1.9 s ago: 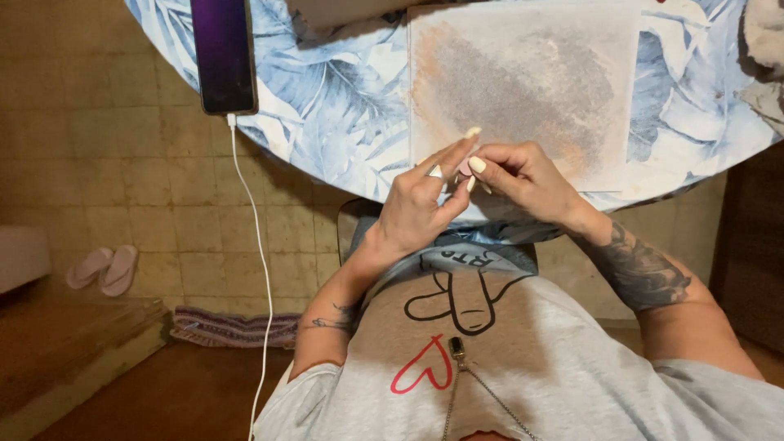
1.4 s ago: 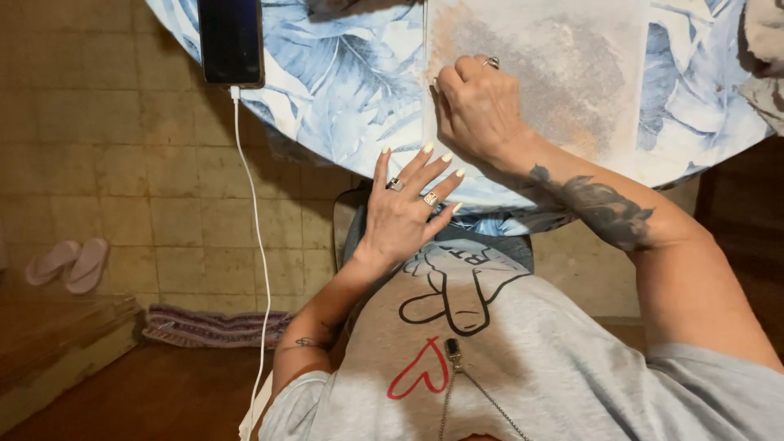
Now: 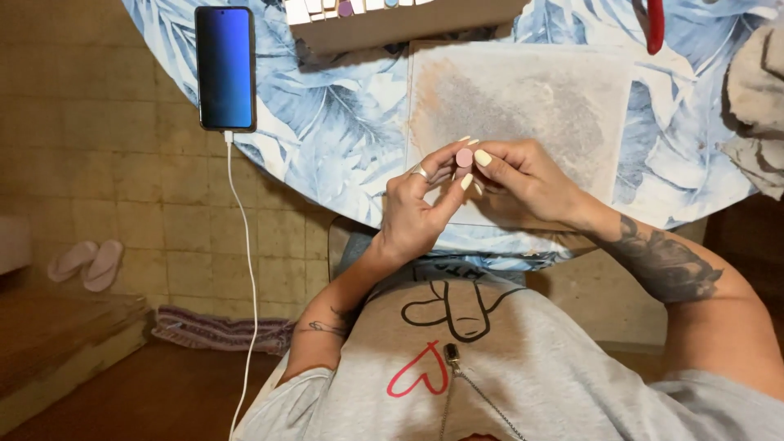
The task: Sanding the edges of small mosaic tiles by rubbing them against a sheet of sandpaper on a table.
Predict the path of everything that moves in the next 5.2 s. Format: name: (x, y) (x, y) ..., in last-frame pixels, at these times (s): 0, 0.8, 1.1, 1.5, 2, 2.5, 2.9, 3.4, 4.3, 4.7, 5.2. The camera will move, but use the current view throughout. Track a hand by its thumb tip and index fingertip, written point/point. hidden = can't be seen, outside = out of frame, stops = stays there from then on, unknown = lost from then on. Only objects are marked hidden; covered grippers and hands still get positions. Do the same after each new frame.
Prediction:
round pink mosaic tile: (464, 158) (462, 198) (458, 205) hidden hidden hidden hidden hidden (473, 185) (472, 164) (477, 158)
left hand: (464, 180)/(462, 143) (453, 230)/(453, 201) (444, 234)/(448, 213) (443, 262)/(441, 226) (437, 264)/(441, 224) (438, 263)/(442, 221) (438, 262)/(442, 225) (434, 259)/(445, 225) (455, 235)/(450, 188) (455, 201)/(463, 158) (465, 181)/(479, 145)
right hand: (475, 154)/(475, 190) (455, 214)/(461, 243) (443, 220)/(442, 245) (502, 214)/(512, 212) (473, 208)/(475, 206) (409, 143)/(433, 156) (528, 204)/(540, 207) (501, 212)/(511, 206) (465, 200)/(469, 215) (479, 168)/(493, 191) (486, 157)/(497, 170)

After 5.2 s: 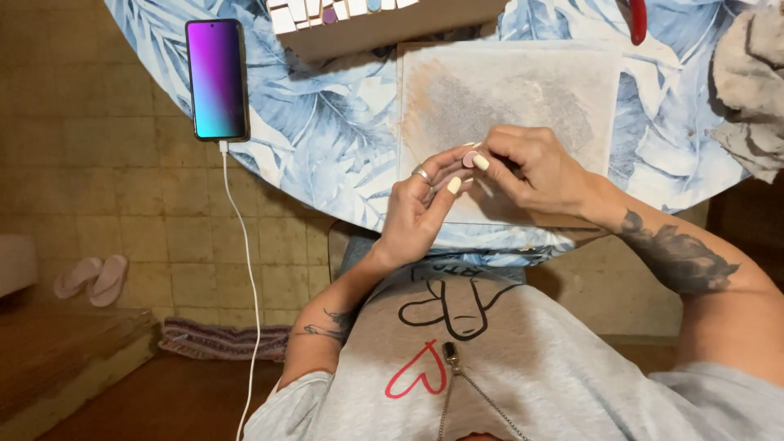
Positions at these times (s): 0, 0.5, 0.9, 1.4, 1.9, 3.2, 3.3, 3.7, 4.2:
round pink mosaic tile: (470, 159) (477, 128) (470, 110) outside outside outside hidden hidden hidden
white square mosaic tile: hidden outside outside outside outside (491, 134) (479, 156) (469, 179) hidden
left hand: (457, 182)/(469, 147) (453, 172)/(464, 115) (449, 156)/(448, 94) (447, 144)/(445, 91) (450, 142)/(454, 92) (456, 146)/(462, 132) (463, 155)/(467, 155) (456, 180)/(456, 189) (465, 248)/(467, 230)
right hand: (477, 158)/(488, 170) (473, 118)/(474, 110) (458, 103)/(462, 93) outside outside (483, 139)/(508, 118) (472, 162)/(496, 141) (478, 178)/(477, 181) (500, 187)/(510, 195)

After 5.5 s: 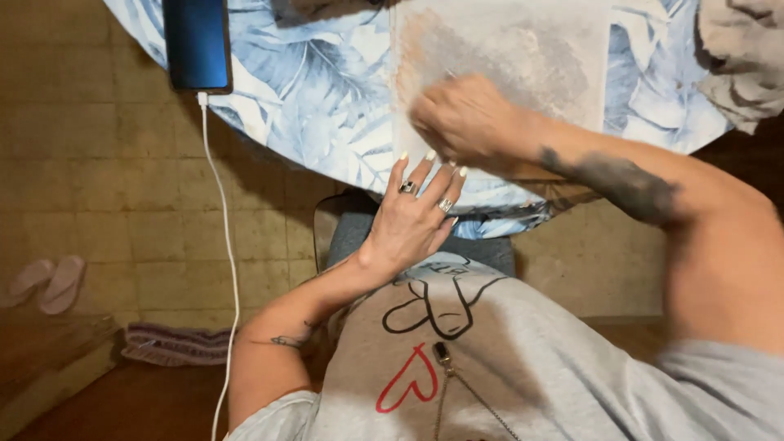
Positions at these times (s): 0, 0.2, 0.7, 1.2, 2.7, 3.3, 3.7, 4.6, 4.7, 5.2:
left hand: (450, 217)/(461, 175) (452, 218)/(460, 175) (450, 215)/(456, 175) (443, 221)/(456, 175) (454, 222)/(465, 188) (441, 222)/(464, 189) (448, 221)/(461, 190) (449, 221)/(462, 186) (451, 222)/(465, 188) (468, 205)/(479, 178)
right hand: (420, 127)/(429, 121) (539, 174)/(544, 164) (505, 168)/(501, 156) (457, 150)/(462, 147) (414, 144)/(429, 141) (414, 145)/(424, 150) (475, 173)/(479, 165) (542, 182)/(538, 176) (587, 190)/(599, 182) (645, 184)/(658, 191)

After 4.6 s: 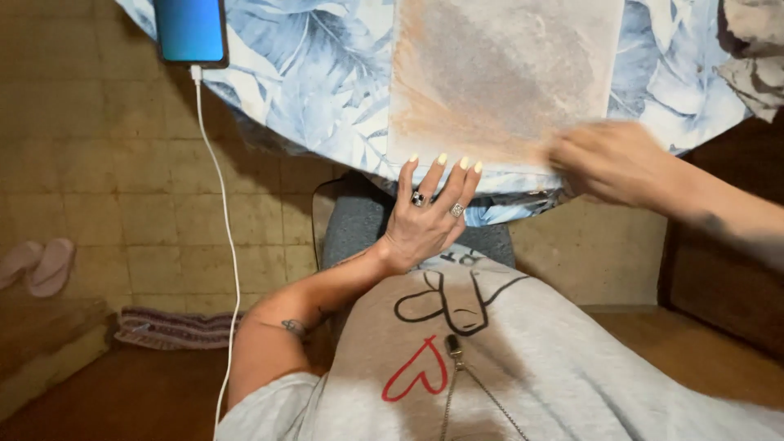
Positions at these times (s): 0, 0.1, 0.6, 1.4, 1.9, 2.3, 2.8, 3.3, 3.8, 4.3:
white square mosaic tile: hidden hidden hidden (512, 153) (494, 158) hidden hidden hidden hidden hidden
left hand: (460, 205)/(476, 169) (461, 206)/(479, 170) (482, 189)/(496, 160) (497, 172)/(515, 139) (496, 164)/(487, 145) (482, 214)/(478, 163) (476, 211)/(480, 163) (477, 210)/(479, 162) stops
right hand: (557, 166)/(553, 160) (603, 175)/(616, 167) (666, 169)/(676, 177) (521, 144)/(524, 171) (496, 151)/(503, 164) (524, 155)/(532, 146) (511, 145)/(519, 143) (426, 106)/(440, 106) (413, 107)/(416, 98) (490, 136)/(492, 127)

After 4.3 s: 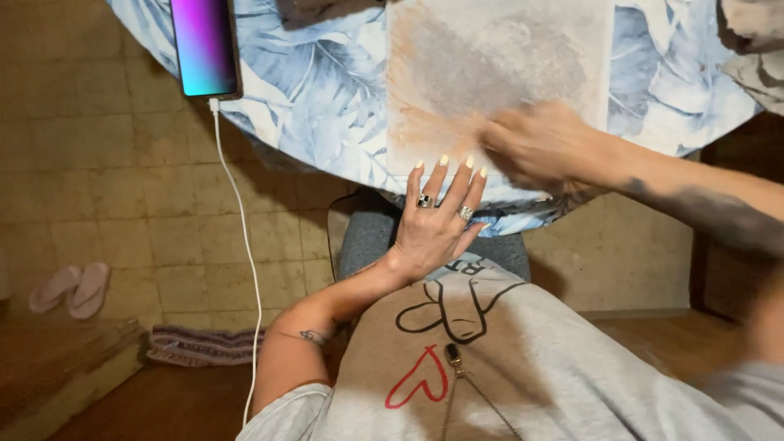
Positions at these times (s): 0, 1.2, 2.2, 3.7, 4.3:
white square mosaic tile: hidden hidden hidden (498, 166) (499, 182)
left hand: (487, 218)/(481, 175) (486, 216)/(480, 174) (482, 213)/(482, 176) (491, 188)/(499, 142) (500, 198)/(495, 155)
right hand: (493, 150)/(495, 142) (543, 157)/(554, 160) (467, 143)/(469, 137) (502, 158)/(504, 185) (492, 168)/(507, 179)

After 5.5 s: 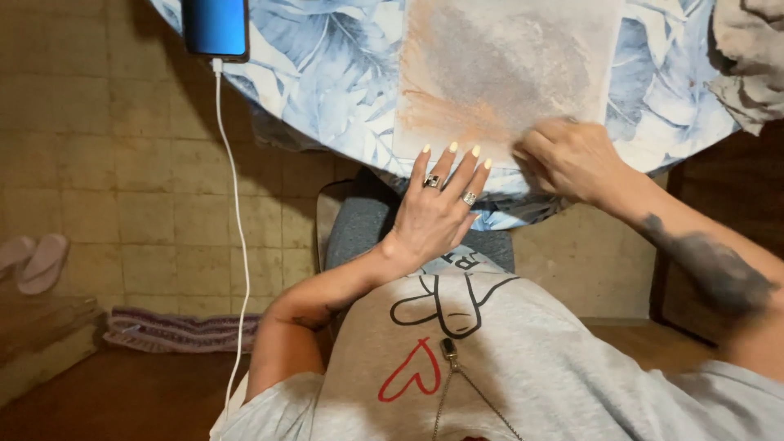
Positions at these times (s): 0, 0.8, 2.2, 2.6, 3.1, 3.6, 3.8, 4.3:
left hand: (476, 212)/(488, 166) (478, 198)/(488, 166) (488, 205)/(485, 162) (485, 201)/(482, 165) (482, 201)/(482, 165) (483, 203)/(483, 161) (482, 199)/(483, 166) (493, 185)/(498, 142)
right hand: (520, 154)/(531, 152) (451, 128)/(457, 122) (418, 102)/(432, 107) (551, 154)/(561, 153) (516, 148)/(516, 144) (420, 105)/(435, 114) (570, 164)/(578, 162) (538, 148)/(539, 171)

